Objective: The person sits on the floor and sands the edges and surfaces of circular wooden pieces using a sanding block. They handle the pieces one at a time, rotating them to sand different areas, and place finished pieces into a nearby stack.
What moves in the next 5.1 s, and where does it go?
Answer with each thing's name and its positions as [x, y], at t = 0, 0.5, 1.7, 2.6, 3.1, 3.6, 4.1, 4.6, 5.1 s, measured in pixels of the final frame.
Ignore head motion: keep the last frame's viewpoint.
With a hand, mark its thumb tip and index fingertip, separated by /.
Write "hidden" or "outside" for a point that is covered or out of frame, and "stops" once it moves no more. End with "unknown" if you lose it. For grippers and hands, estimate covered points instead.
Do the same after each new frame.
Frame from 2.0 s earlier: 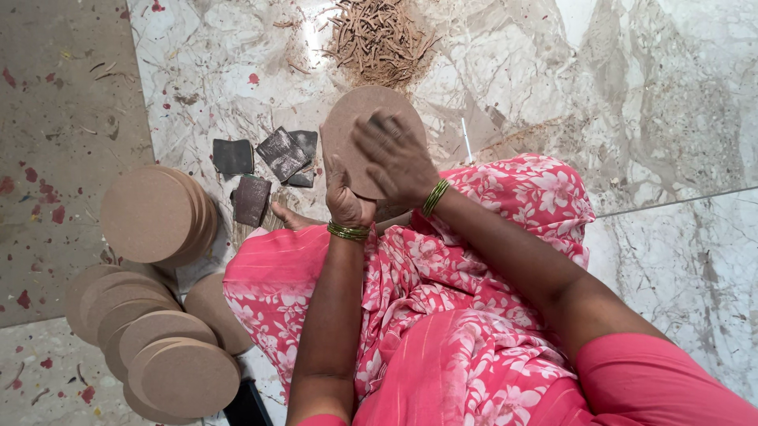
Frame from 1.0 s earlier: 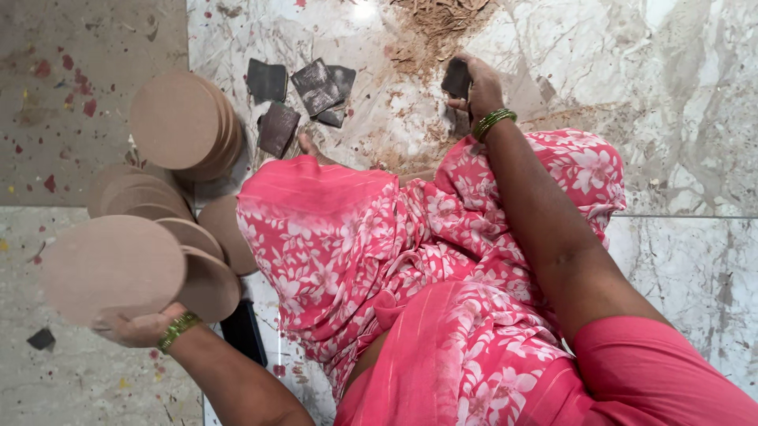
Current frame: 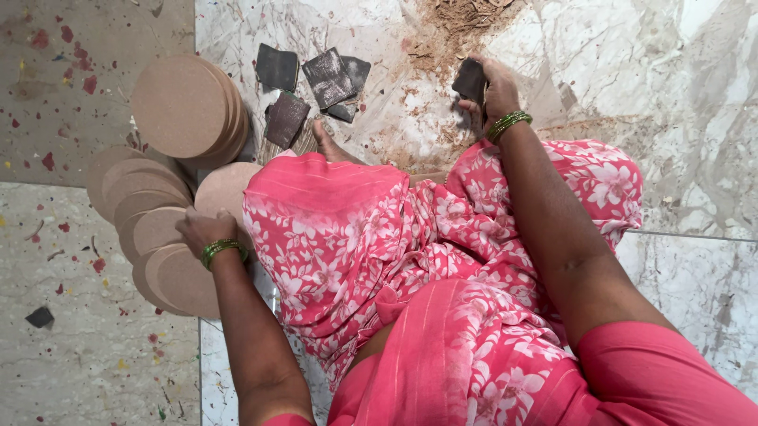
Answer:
round brown wooden disc: [179, 106] [179, 100] [318, 45] [417, 65] [421, 66] [420, 64] [417, 62] [435, 89] [437, 96]
dark sanding block: [469, 80] [475, 81] [469, 16] hidden hidden hidden hidden hidden hidden
left hand: [222, 214]/[191, 212] [179, 130]/[193, 146] [260, 52]/[271, 40] [372, 76]/[378, 45] [378, 78]/[391, 53] [375, 78]/[387, 57] [376, 81]/[383, 58] [421, 111]/[418, 112] [428, 122]/[425, 104]
right hand: [489, 56]/[471, 50] [494, 59]/[477, 52] [490, 7]/outside [383, 95]/[370, 42] [389, 91]/[382, 38] [400, 80]/[398, 29] [410, 63]/[414, 11] [406, 76]/[425, 64] [462, 53]/[460, 68]

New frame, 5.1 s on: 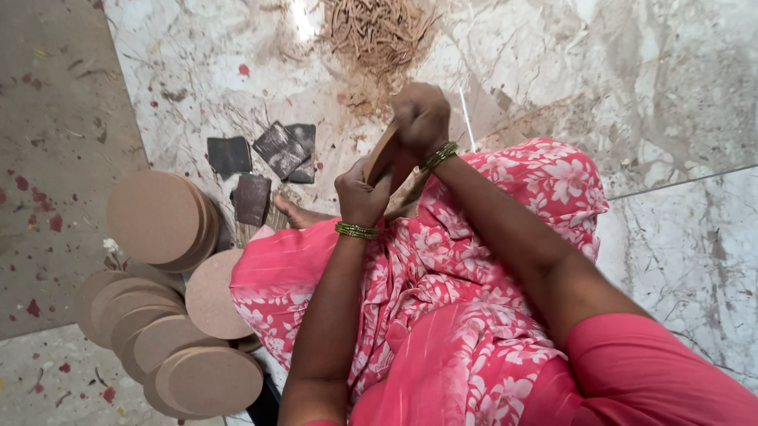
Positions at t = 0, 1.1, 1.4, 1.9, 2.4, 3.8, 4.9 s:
round brown wooden disc: [388, 147] [380, 153] [382, 157] [379, 160] [380, 159] [380, 154] [353, 119]
left hand: [389, 168]/[381, 153] [377, 174]/[369, 149] [376, 174]/[373, 163] [377, 176]/[372, 163] [382, 180]/[372, 155] [388, 163]/[381, 148] [339, 141]/[313, 127]
right hand: [399, 101]/[402, 113] [369, 120]/[379, 131] [367, 138]/[382, 143] [366, 150]/[380, 144] [369, 137]/[385, 140] [376, 119]/[391, 125] [388, 122]/[376, 105]

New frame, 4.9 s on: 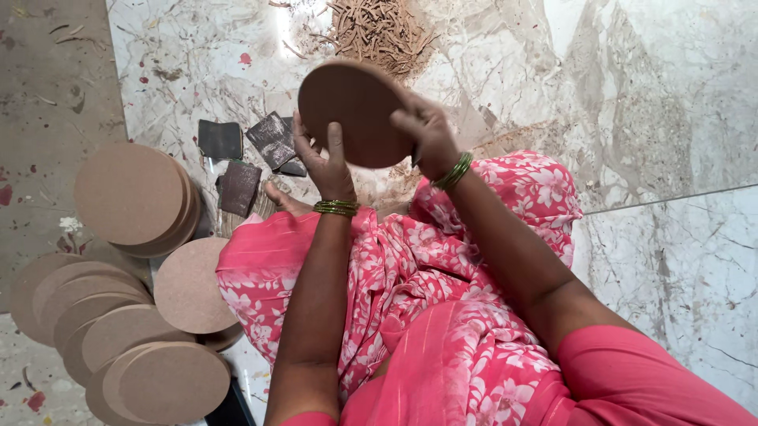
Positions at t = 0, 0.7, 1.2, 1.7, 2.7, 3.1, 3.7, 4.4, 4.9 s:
round brown wooden disc: [356, 114] [349, 169] [351, 160] [349, 153] [355, 158] [355, 158] [376, 111] [343, 169] [331, 176]
dark sanding block: hidden hidden [338, 111] hidden hidden hidden hidden [327, 114] [315, 159]
left hand: [339, 134]/[314, 119] [297, 146]/[328, 114] [324, 155]/[342, 130] [323, 151]/[353, 131] [322, 151]/[356, 130] [318, 150]/[354, 128] [297, 134]/[320, 108] [296, 155]/[331, 112] [285, 177]/[324, 124]
right hand: [391, 117]/[380, 102] [322, 180]/[298, 136] [332, 166]/[316, 122] [329, 192]/[308, 146] [333, 211]/[305, 173] [369, 122]/[363, 86] [402, 129]/[402, 104] [329, 173]/[312, 129] [336, 240]/[310, 175]

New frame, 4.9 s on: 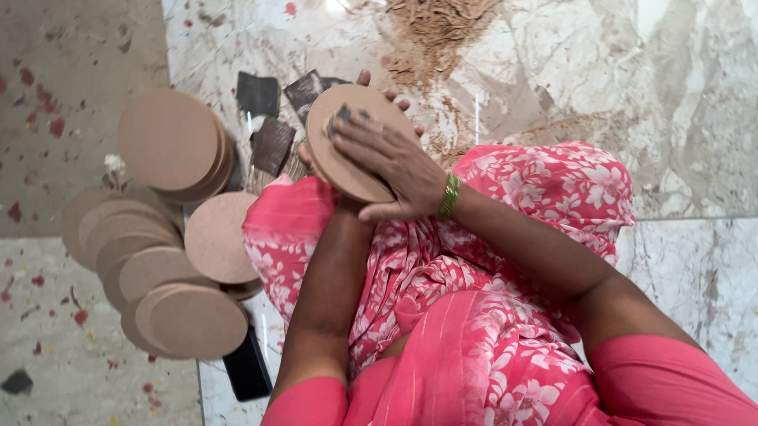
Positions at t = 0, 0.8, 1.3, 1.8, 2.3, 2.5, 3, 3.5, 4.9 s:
round brown wooden disc: [361, 143] [77, 306] [118, 263] [112, 268] stops
round brown wooden disc: [167, 140] [167, 140] [167, 140] [167, 140] [166, 127] [169, 115] [165, 83] [385, 91] [393, 74]
dark sanding block: [347, 123] [487, 91] [470, 95] [467, 94] [466, 95] [463, 97] [461, 95] [400, 68] hidden
left hand: [314, 138]/[361, 85] [45, 357]/[74, 332] [125, 292]/[120, 293] [167, 194]/[84, 218] [236, 131]/[158, 105] [225, 135]/[174, 100] [164, 94]/[149, 80] [347, 81]/[340, 81] [366, 74]/[372, 49]
right hand: [359, 212]/[339, 140] [502, 93]/[498, 72] [484, 95]/[478, 75] [481, 94]/[474, 76] [479, 95]/[471, 77] [476, 98]/[466, 80] [476, 98]/[468, 79] [412, 87]/[409, 55] [390, 92]/[394, 57]

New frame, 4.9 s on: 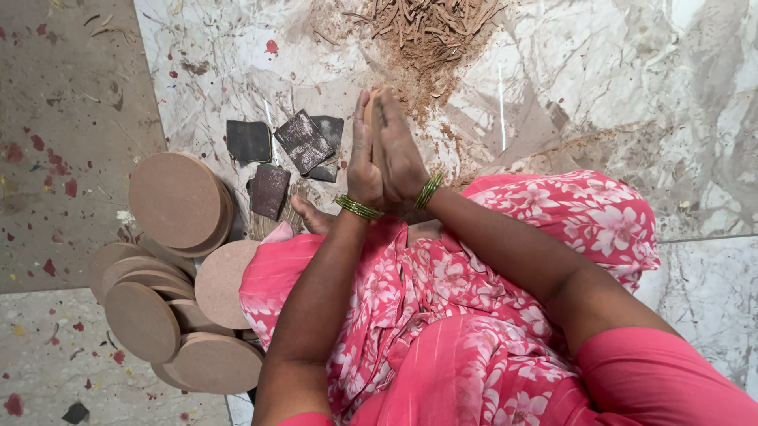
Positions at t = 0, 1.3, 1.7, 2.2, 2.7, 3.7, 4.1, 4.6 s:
round brown wooden disc: [377, 144] [378, 146] [415, 114] [388, 140] [376, 194] [381, 192] [380, 187] [379, 181]
dark sanding block: hidden [371, 147] [379, 125] [446, 100] [386, 181] [362, 165] hidden hidden
left hand: [357, 126]/[363, 96] [359, 121]/[355, 100] [370, 136]/[385, 143] [337, 163]/[344, 142] [361, 172]/[389, 150] [352, 163]/[393, 136] [344, 162]/[389, 133] [336, 169]/[382, 139]
right hand: [385, 139]/[387, 100] [382, 161]/[380, 131] [386, 150]/[381, 106] [446, 109]/[434, 112] [384, 212]/[371, 166] [365, 196]/[345, 148] [363, 205]/[342, 159] [378, 197]/[360, 154]

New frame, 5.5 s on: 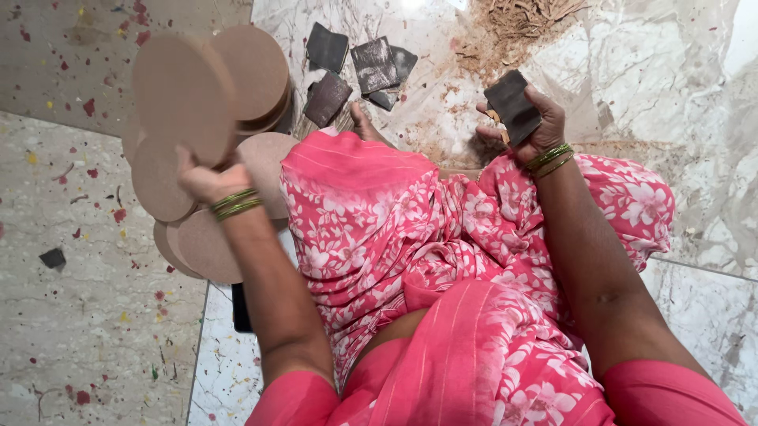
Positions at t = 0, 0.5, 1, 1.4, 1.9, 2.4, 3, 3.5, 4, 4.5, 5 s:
round brown wooden disc: [182, 101] [172, 174] stops
round brown wooden disc: [245, 72] [245, 72] [245, 72] [245, 72] [240, 70] [252, 66] [240, 43] [427, 80] [461, 93] [473, 96] [475, 98]
dark sanding block: [513, 106] [517, 103] [509, 102] [502, 100] [502, 101] [499, 99] [502, 93] [489, 69] [486, 73] stops
left hand: [182, 145]/[189, 127] [204, 168]/[218, 148] [301, 99]/[235, 56] [284, 79]/[255, 50] [284, 87]/[210, 55] [297, 94]/[237, 51] [239, 49]/[224, 33] [397, 64]/[390, 53] [455, 104]/[452, 91] [458, 116]/[466, 93] [462, 119]/[467, 101]
right hand: [531, 87]/[506, 77] [533, 85]/[512, 75] [523, 86]/[505, 76] [514, 86]/[500, 72] [513, 86]/[501, 71] [508, 85]/[496, 71] [511, 84]/[498, 68] [490, 68]/[485, 66] [468, 79]/[467, 54] [496, 71]/[484, 79] [499, 70]/[486, 80]

